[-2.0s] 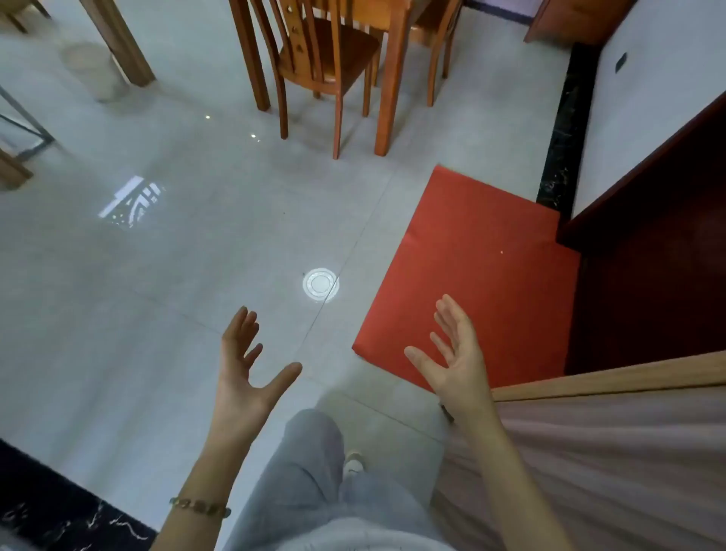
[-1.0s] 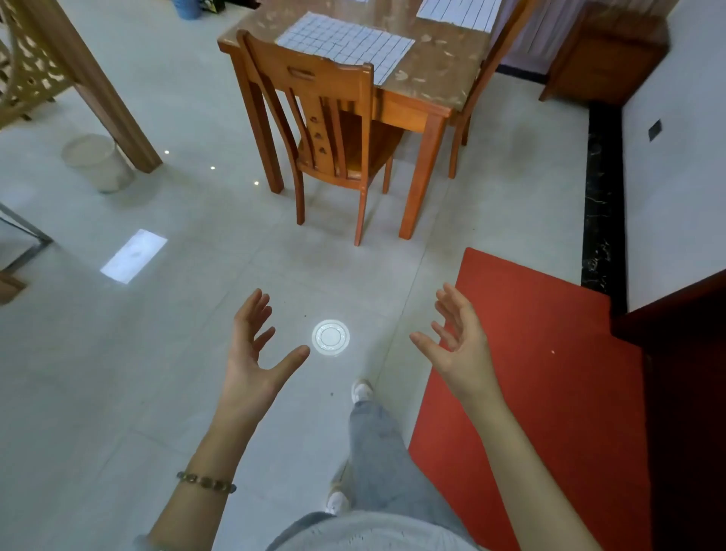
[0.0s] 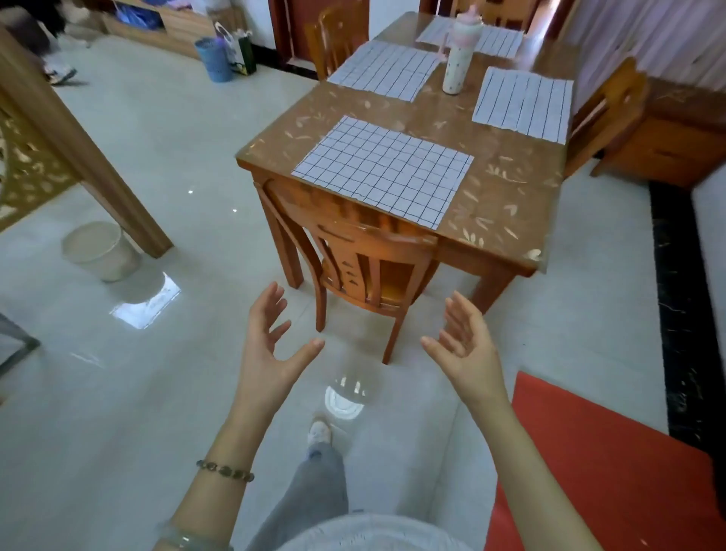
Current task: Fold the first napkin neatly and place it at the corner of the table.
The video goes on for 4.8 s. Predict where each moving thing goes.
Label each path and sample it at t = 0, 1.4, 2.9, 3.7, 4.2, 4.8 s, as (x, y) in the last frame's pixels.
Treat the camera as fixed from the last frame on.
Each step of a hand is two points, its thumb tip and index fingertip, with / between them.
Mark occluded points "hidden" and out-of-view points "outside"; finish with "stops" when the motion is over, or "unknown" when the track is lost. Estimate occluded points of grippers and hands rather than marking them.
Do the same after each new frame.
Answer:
white grid-patterned napkin: (383, 168) (383, 168) (381, 189) (391, 156) (390, 181) (386, 178)
left hand: (329, 333)/(277, 280) (351, 109)/(341, 90) (349, 124)/(344, 122) (320, 121)/(325, 115) (305, 165)/(314, 161) (378, 154)/(381, 154)
right hand: (419, 340)/(450, 293) (412, 144)/(434, 112) (468, 162)/(466, 163) (476, 162)/(469, 154) (471, 202)/(461, 196) (394, 158)/(398, 155)

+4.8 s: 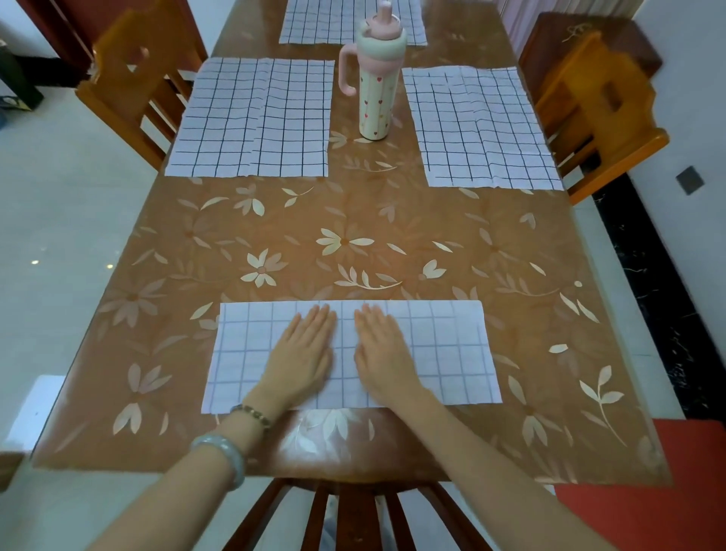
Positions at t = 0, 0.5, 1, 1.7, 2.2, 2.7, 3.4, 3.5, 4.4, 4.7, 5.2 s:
white grid-patterned napkin: (349, 354) (350, 353) (350, 353) (356, 353) (356, 353) (355, 350) (330, 359) (329, 358) (396, 360) (405, 360) (405, 362)
left hand: (328, 345)/(326, 322) (311, 334)/(292, 301) (323, 339)/(309, 306) (262, 336)/(231, 314) (257, 335)/(214, 326) (248, 337)/(227, 334) (206, 341)/(202, 337) (207, 337)/(202, 333) (396, 332)/(386, 337) (442, 342)/(437, 336) (372, 349)/(350, 316)
right hand: (362, 346)/(359, 320) (396, 325)/(408, 296) (365, 334)/(374, 306) (451, 324)/(460, 309) (355, 354)/(352, 331) (349, 350)/(348, 323) (328, 381)/(335, 326) (327, 385)/(334, 324) (426, 333)/(425, 323) (454, 326)/(441, 335) (463, 342)/(467, 336)

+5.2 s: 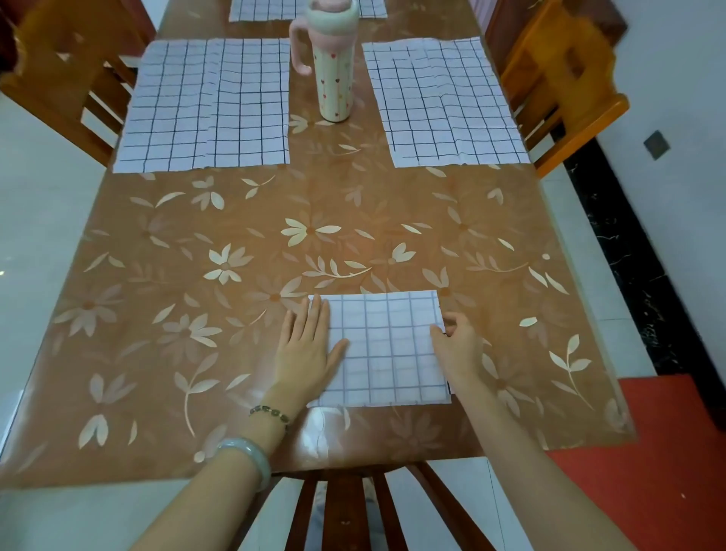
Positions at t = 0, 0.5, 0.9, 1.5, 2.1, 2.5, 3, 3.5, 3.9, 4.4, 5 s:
white grid-patterned napkin: (377, 349) (373, 350) (374, 350) (375, 350) (374, 350) (375, 349) (343, 355) (318, 362) (316, 362) (317, 362) (349, 355)
left hand: (344, 338)/(320, 306) (340, 343)/(315, 313) (341, 343)/(316, 314) (388, 336)/(361, 306) (320, 335)/(306, 311) (324, 331)/(309, 338) (288, 344)/(266, 349) (259, 350)/(255, 351) (252, 332)/(246, 351) (268, 401)/(270, 341) (364, 370)/(354, 318)
right hand: (434, 324)/(438, 317) (388, 325)/(384, 304) (362, 323)/(369, 298) (407, 316)/(420, 293) (408, 320)/(421, 292) (407, 319)/(420, 291) (380, 331)/(387, 300) (316, 361)/(314, 336) (313, 385)/(318, 321) (316, 400)/(322, 312) (407, 343)/(397, 328)

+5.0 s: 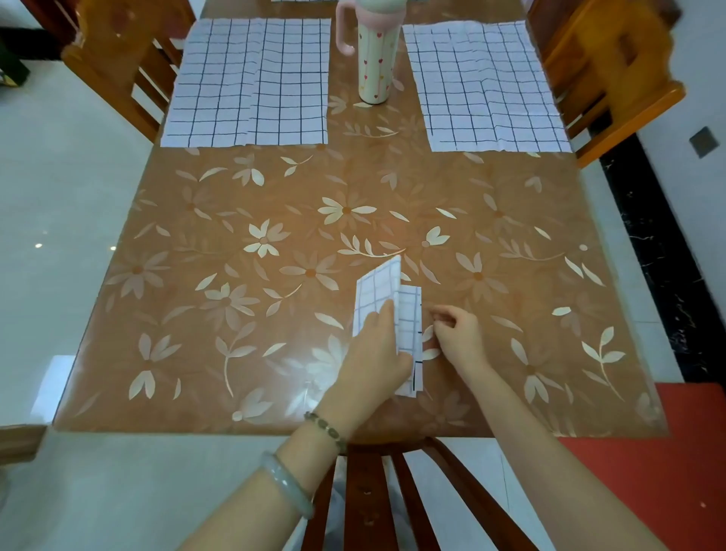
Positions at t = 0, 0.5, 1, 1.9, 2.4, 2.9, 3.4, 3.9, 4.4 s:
white grid-patterned napkin: (386, 329) (389, 337) (389, 338) (390, 338) (391, 337) (338, 400) (93, 447) outside outside
left hand: (400, 344)/(391, 294) (426, 350)/(407, 332) (388, 357)/(364, 322) (387, 345)/(365, 307) (382, 322)/(378, 324) (337, 373)/(336, 373) (9, 514)/(44, 467) outside outside
right hand: (440, 323)/(430, 309) (443, 317)/(428, 307) (387, 323)/(397, 301) (418, 353)/(430, 321) (413, 347)/(420, 319) (362, 350)/(363, 346) (145, 409)/(153, 413) outside outside

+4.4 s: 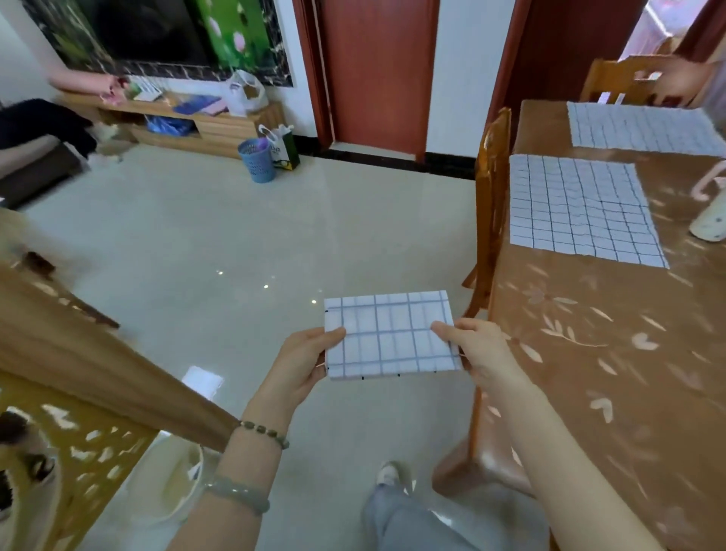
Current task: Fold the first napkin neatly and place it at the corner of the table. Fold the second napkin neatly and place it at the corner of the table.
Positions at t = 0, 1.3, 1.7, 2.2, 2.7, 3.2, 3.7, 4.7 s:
white grid-patterned napkin: (390, 334) (502, 217) (553, 240) (548, 262) (551, 254) (545, 270) stops
left hand: (344, 332)/(350, 336) (489, 197)/(492, 205) (521, 231)/(523, 238) (515, 263)/(508, 266) (526, 250)/(525, 251) (522, 272)/(548, 266) (557, 217)/(589, 208) (519, 79)/(557, 63)
right hand: (430, 326)/(434, 337) (527, 239)/(521, 253) (590, 258)/(592, 260) (584, 268)/(585, 272) (592, 271)/(619, 277) (550, 277)/(572, 302) (558, 226)/(579, 239) (526, 94)/(573, 86)

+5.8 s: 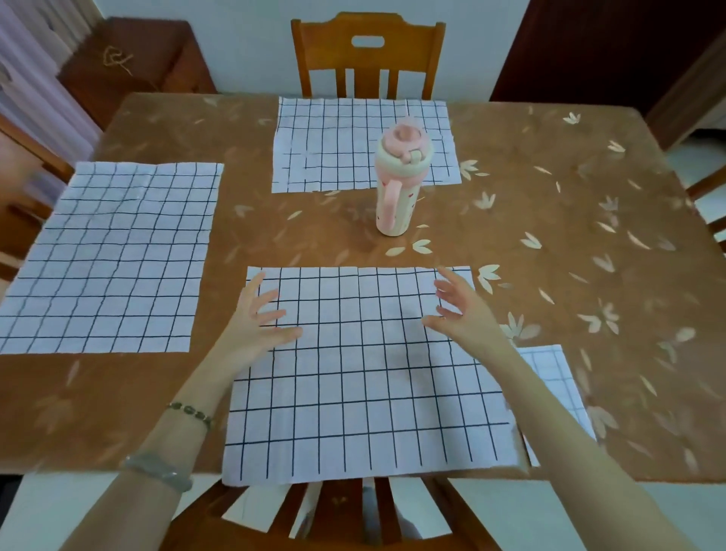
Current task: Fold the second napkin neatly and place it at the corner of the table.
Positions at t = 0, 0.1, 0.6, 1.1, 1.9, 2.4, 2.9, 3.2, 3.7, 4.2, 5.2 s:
white grid-patterned napkin: (365, 366) (365, 366) (365, 366) (361, 361) (351, 345) (360, 364) (358, 366) (354, 366) (356, 367) (354, 363) (360, 367)
left hand: (303, 327)/(267, 271) (286, 311)/(251, 264) (267, 284)/(248, 261) (257, 272)/(258, 272) (216, 290)/(222, 284) unknown
right hand: (421, 317)/(435, 269) (438, 300)/(445, 265) (450, 287)/(448, 268) (451, 275)/(450, 275) (493, 298)/(486, 291) (493, 391)/(480, 390) (509, 394)/(485, 388) (380, 346)/(376, 328) (369, 346)/(378, 321) (417, 326)/(430, 310) (395, 357)/(393, 338)

